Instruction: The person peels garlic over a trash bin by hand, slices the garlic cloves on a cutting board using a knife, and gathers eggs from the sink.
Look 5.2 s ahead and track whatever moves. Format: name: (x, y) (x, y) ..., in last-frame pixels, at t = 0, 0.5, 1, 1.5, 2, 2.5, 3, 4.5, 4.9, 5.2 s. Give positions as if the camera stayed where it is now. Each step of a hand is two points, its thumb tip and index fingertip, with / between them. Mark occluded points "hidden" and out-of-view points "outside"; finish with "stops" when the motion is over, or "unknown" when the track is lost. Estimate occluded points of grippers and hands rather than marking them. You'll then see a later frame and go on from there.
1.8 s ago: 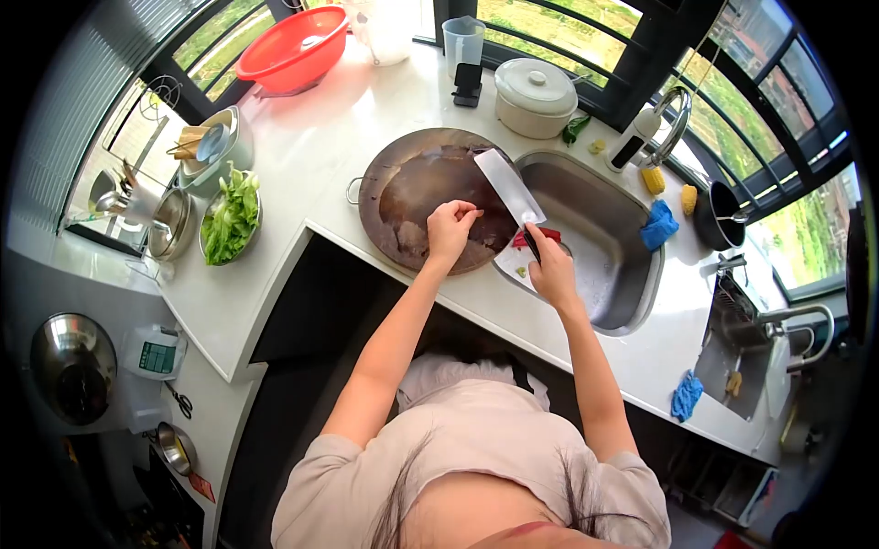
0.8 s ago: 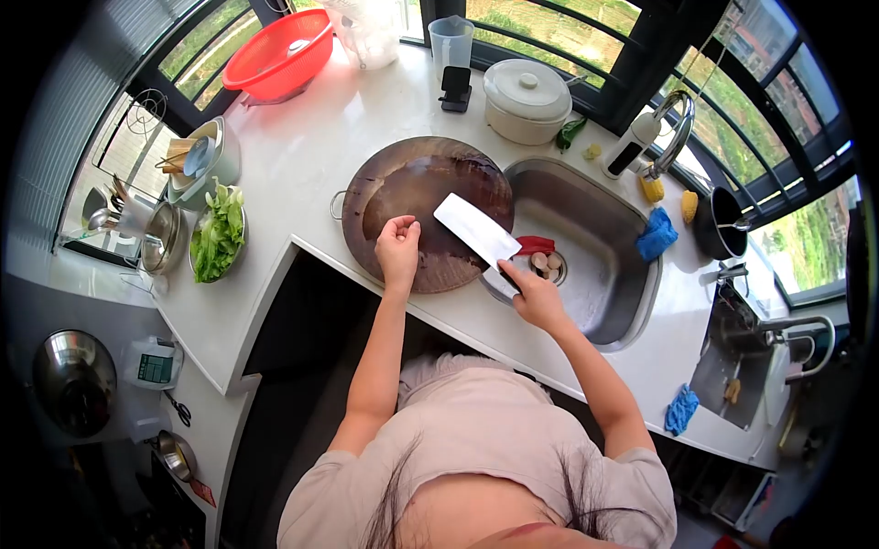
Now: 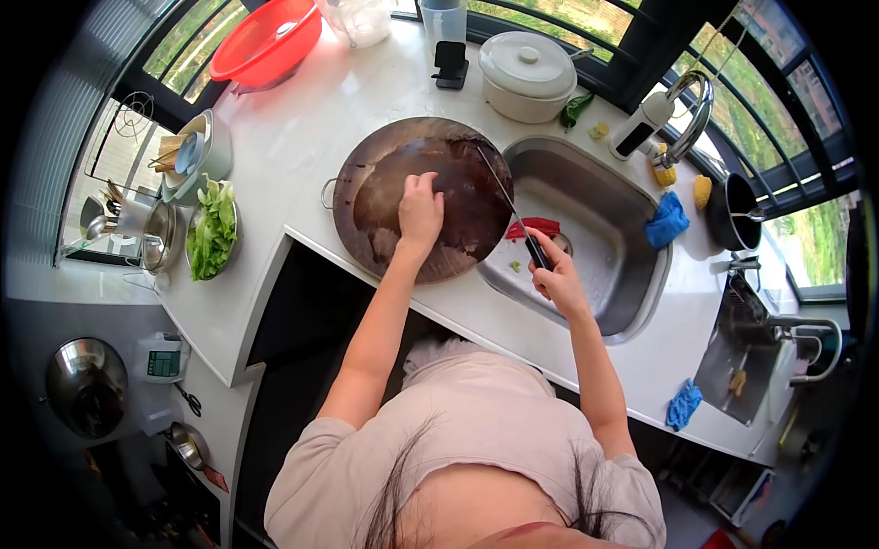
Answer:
cleaver with black handle: (510, 203) (501, 188) (489, 206) (516, 192) (509, 191) (505, 176) (489, 186) (454, 153) stops
garlic clove: hidden hidden hidden hidden hidden (466, 209) (466, 209) (462, 203) (448, 200) (441, 207)
left hand: (440, 191)/(435, 175) (455, 203)/(444, 183) (404, 195)/(401, 186) (475, 191)/(469, 184) (485, 199)/(487, 186) (370, 187)/(368, 176) (432, 196)/(432, 187) (449, 199)/(455, 208) (440, 198)/(436, 203) (433, 205)/(428, 210)
right hand: (537, 278)/(527, 229) (527, 260)/(519, 218) (527, 275)/(504, 239) (538, 268)/(532, 219) (531, 269)/(525, 222) (524, 267)/(517, 225) (527, 263)/(514, 218) (460, 209)/(459, 193) (462, 210)/(461, 194) (453, 214)/(453, 204)

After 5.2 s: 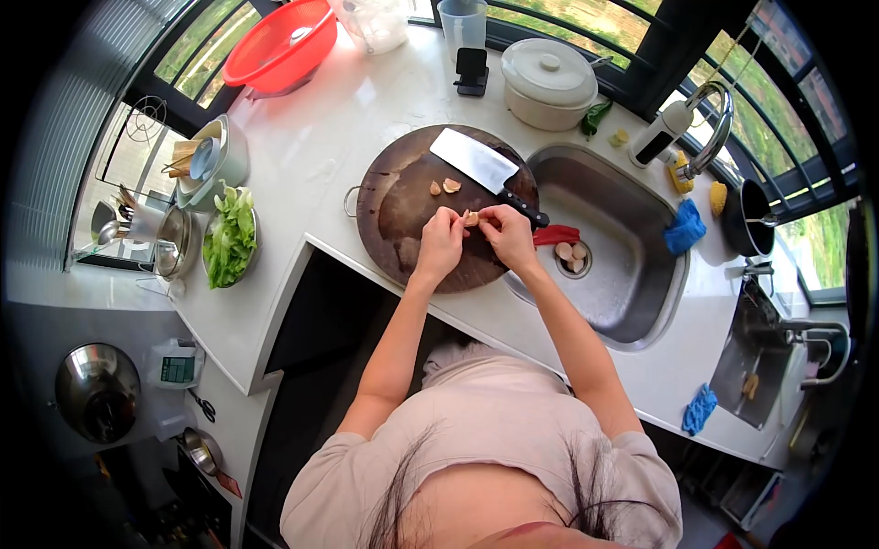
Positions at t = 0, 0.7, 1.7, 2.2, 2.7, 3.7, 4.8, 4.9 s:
garlic clove: (450, 185) (446, 183) (458, 199) (457, 198) (467, 198) hidden hidden hidden
left hand: (462, 216)/(457, 221) (419, 206)/(426, 201) (453, 199)/(456, 206) (455, 198)/(456, 203) (435, 194)/(449, 200) (434, 189)/(431, 186) (432, 194)/(433, 197) (432, 195)/(435, 200)
right hand: (481, 225)/(481, 215) (448, 184)/(453, 180) (463, 203)/(461, 204) (464, 207)/(460, 198) (468, 201)/(465, 196) (438, 192)/(441, 186) (446, 198)/(445, 188) (445, 197)/(444, 189)

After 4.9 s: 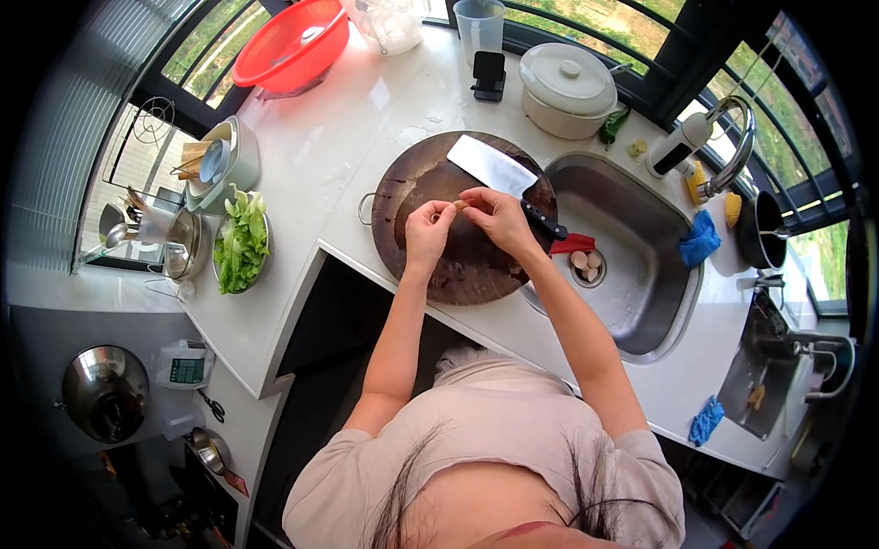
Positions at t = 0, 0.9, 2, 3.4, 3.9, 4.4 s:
cleaver with black handle: (499, 172) (499, 172) (499, 172) (499, 172) (495, 176) (487, 221)
left hand: (451, 206)/(454, 211) (452, 210)/(453, 214) (454, 209)/(457, 216) (550, 238)/(552, 228) (487, 228)/(483, 216) (483, 225)/(485, 208)
right hand: (464, 210)/(463, 200) (462, 214)/(458, 207) (463, 212)/(459, 206) (569, 212)/(569, 200) (524, 222)/(516, 193) (519, 264)/(518, 239)

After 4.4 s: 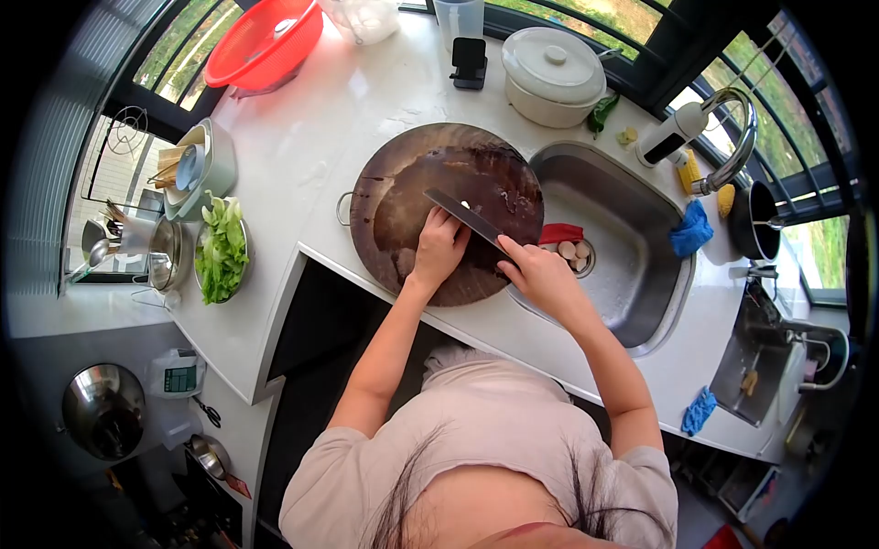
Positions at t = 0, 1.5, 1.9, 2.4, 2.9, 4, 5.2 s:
cleaver with black handle: (470, 221) (464, 207) (464, 219) (468, 221) (467, 203) (463, 214) (456, 206)
right hand: (504, 267)/(503, 241) (496, 243)/(497, 231) (495, 251)/(499, 242) (501, 256)/(501, 244) (496, 236)/(495, 236) (495, 248)/(495, 246) (483, 240)/(489, 245)

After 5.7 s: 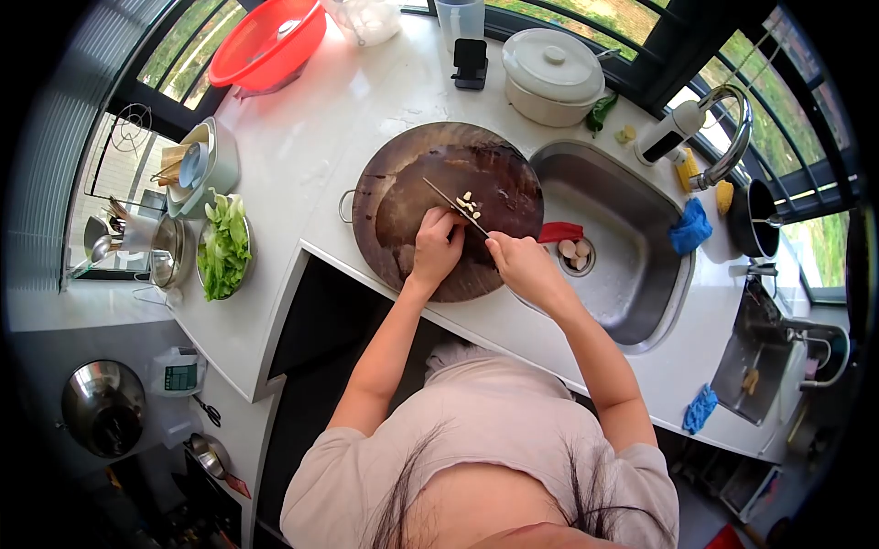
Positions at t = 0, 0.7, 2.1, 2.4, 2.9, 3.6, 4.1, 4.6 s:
left hand: (459, 225)/(461, 220) (454, 225)/(459, 223) (447, 234)/(451, 228) stops

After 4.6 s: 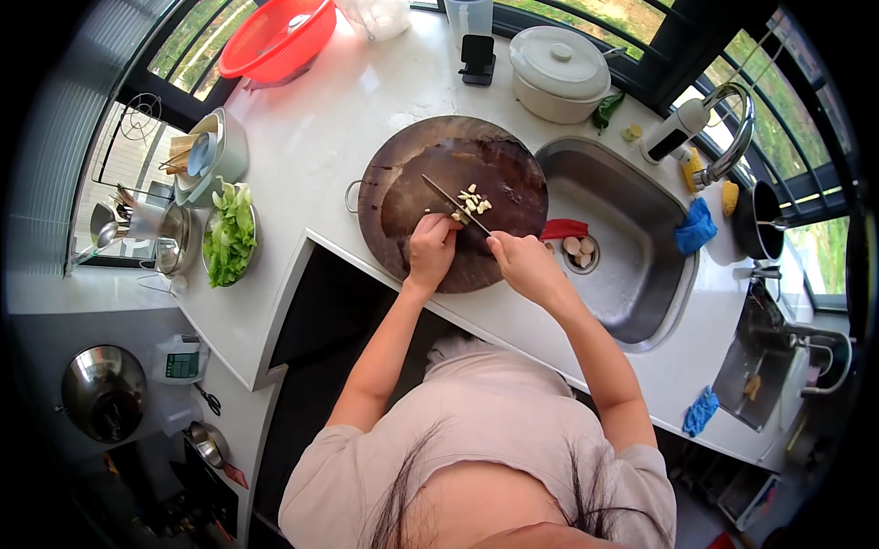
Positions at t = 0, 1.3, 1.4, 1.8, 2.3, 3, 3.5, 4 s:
cleaver with black handle: (459, 207) (452, 200) (462, 195) (468, 207) (473, 230) (487, 239) (527, 211) (496, 213)
left hand: (451, 227)/(456, 225) (449, 225)/(452, 222) (446, 223)/(448, 219) (449, 207)/(447, 203) (439, 242)/(448, 221) (468, 207)/(479, 196) (435, 213)/(429, 193) (447, 228)/(437, 195)
right hand: (492, 239)/(496, 250) (480, 227)/(486, 241) (489, 223)/(493, 245) (499, 238)/(508, 257) (504, 266)/(518, 247) (511, 271)/(526, 254) (560, 236)/(552, 250) (528, 232)/(528, 243)

